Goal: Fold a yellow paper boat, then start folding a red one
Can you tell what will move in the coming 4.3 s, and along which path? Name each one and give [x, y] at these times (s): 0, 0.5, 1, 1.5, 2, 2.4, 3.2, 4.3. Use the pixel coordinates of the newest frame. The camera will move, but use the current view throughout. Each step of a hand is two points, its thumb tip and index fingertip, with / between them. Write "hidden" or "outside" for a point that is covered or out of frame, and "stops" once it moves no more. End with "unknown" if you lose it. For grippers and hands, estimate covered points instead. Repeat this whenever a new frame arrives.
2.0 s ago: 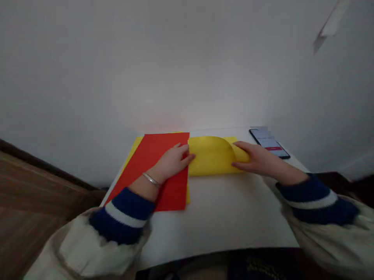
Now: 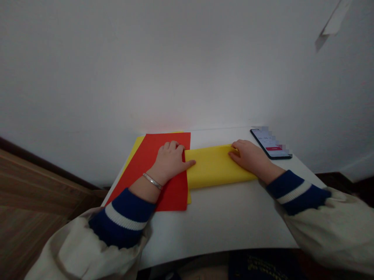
left hand: [195, 162]/[185, 151] [190, 154]/[186, 152] [195, 149]/[196, 148] [192, 146]/[196, 140] [195, 147]/[194, 144] [196, 148]/[198, 145] [192, 148]/[193, 143] [185, 152]/[192, 151]
right hand: [230, 153]/[232, 153] [230, 153]/[230, 152] [231, 149]/[229, 146] [233, 145]/[235, 148] [234, 144]/[237, 146] [234, 144]/[235, 139] [233, 144]/[231, 142] [232, 145]/[229, 146]

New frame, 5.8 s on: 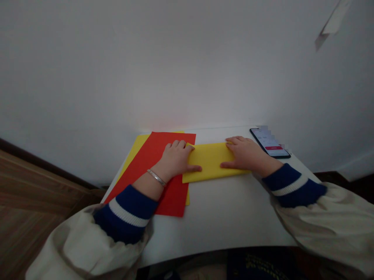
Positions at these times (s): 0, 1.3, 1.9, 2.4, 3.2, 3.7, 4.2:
yellow paper sheet: [213, 162] [213, 159] [214, 159] [214, 160] [212, 162] [211, 163] [211, 153]
left hand: [201, 168]/[193, 149] [214, 165]/[208, 157] [215, 175]/[207, 156] [211, 179]/[205, 153] [188, 183]/[192, 153] [189, 183]/[195, 156] [209, 173]/[212, 161]
right hand: [220, 165]/[225, 147] [214, 164]/[216, 155] [216, 174]/[215, 156] [221, 176]/[218, 156] [241, 175]/[242, 164] [237, 176]/[236, 166] [221, 170]/[215, 164]

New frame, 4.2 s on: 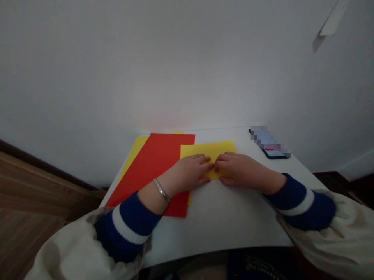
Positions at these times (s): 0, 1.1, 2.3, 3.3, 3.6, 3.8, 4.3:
yellow paper sheet: [212, 159] [208, 151] [197, 153] [203, 151] [210, 152] [214, 151] [215, 154]
left hand: [209, 180]/[213, 167] [210, 163]/[207, 164] [197, 164]/[196, 164] [205, 165]/[205, 166] [200, 163]/[200, 164] [196, 163]/[195, 163] [183, 160]/[185, 162]
right hand: [222, 177]/[216, 170] [220, 163]/[219, 163] [234, 156]/[231, 154] [219, 164]/[218, 166] [223, 163]/[221, 164] [223, 164]/[221, 165] [227, 166]/[225, 167]

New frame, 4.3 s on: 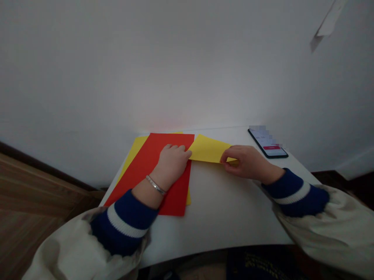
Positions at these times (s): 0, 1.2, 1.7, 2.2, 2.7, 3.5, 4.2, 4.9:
yellow paper sheet: [215, 152] [206, 151] [208, 151] [206, 150] [209, 150] [218, 159] [219, 163] [218, 163]
left hand: [184, 158]/[186, 159] [202, 164]/[202, 163] [197, 156]/[194, 159] [193, 147]/[196, 144] [200, 154]/[205, 146] [207, 159]/[206, 150] [205, 154]/[210, 148] [200, 150]/[207, 146]
right hand: [226, 163]/[224, 163] [220, 161]/[219, 161] [221, 163]/[224, 164] [226, 171]/[218, 164] [220, 165]/[218, 164] [225, 149]/[229, 150] [224, 149]/[228, 150] [224, 149]/[225, 148]

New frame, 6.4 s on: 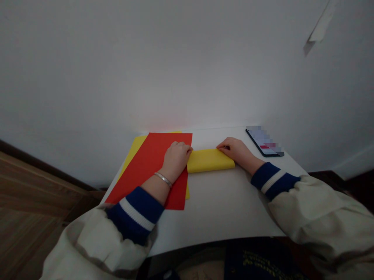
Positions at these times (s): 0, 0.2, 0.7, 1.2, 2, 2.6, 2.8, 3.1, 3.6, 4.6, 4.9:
left hand: [190, 150]/[192, 151] [191, 152]/[194, 152] [192, 154]/[195, 154] [197, 159]/[195, 151] [200, 164]/[196, 149] [208, 167]/[197, 149] [208, 168]/[197, 149] [204, 170]/[197, 150] [194, 173]/[193, 149] [190, 175]/[187, 148] [199, 171]/[206, 154]
right hand: [220, 148]/[217, 150] [221, 149]/[217, 150] [221, 150]/[215, 152] [210, 161]/[218, 155] [211, 163]/[218, 154] [207, 168]/[218, 153] [208, 169]/[219, 153] [212, 170]/[217, 152] [219, 169]/[219, 151] [221, 171]/[217, 151] [218, 169]/[210, 163]

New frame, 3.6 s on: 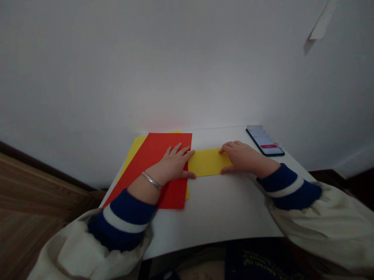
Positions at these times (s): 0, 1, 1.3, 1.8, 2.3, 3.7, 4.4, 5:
yellow paper sheet: [209, 163] [207, 163] [208, 161] [208, 151] [207, 152] [204, 151] [202, 149] [213, 139]
left hand: [194, 176]/[193, 151] [190, 178]/[187, 149] [200, 175]/[206, 156] [208, 160]/[203, 161] [205, 158]/[201, 161] [208, 159]/[205, 162] [194, 156]/[193, 158] [184, 151]/[185, 154]
right hand: [221, 172]/[220, 153] [222, 174]/[218, 153] [219, 172]/[211, 166] [211, 160]/[211, 161] [218, 156]/[216, 157] [216, 160]/[211, 161] [221, 149]/[217, 150] [233, 137]/[229, 137]

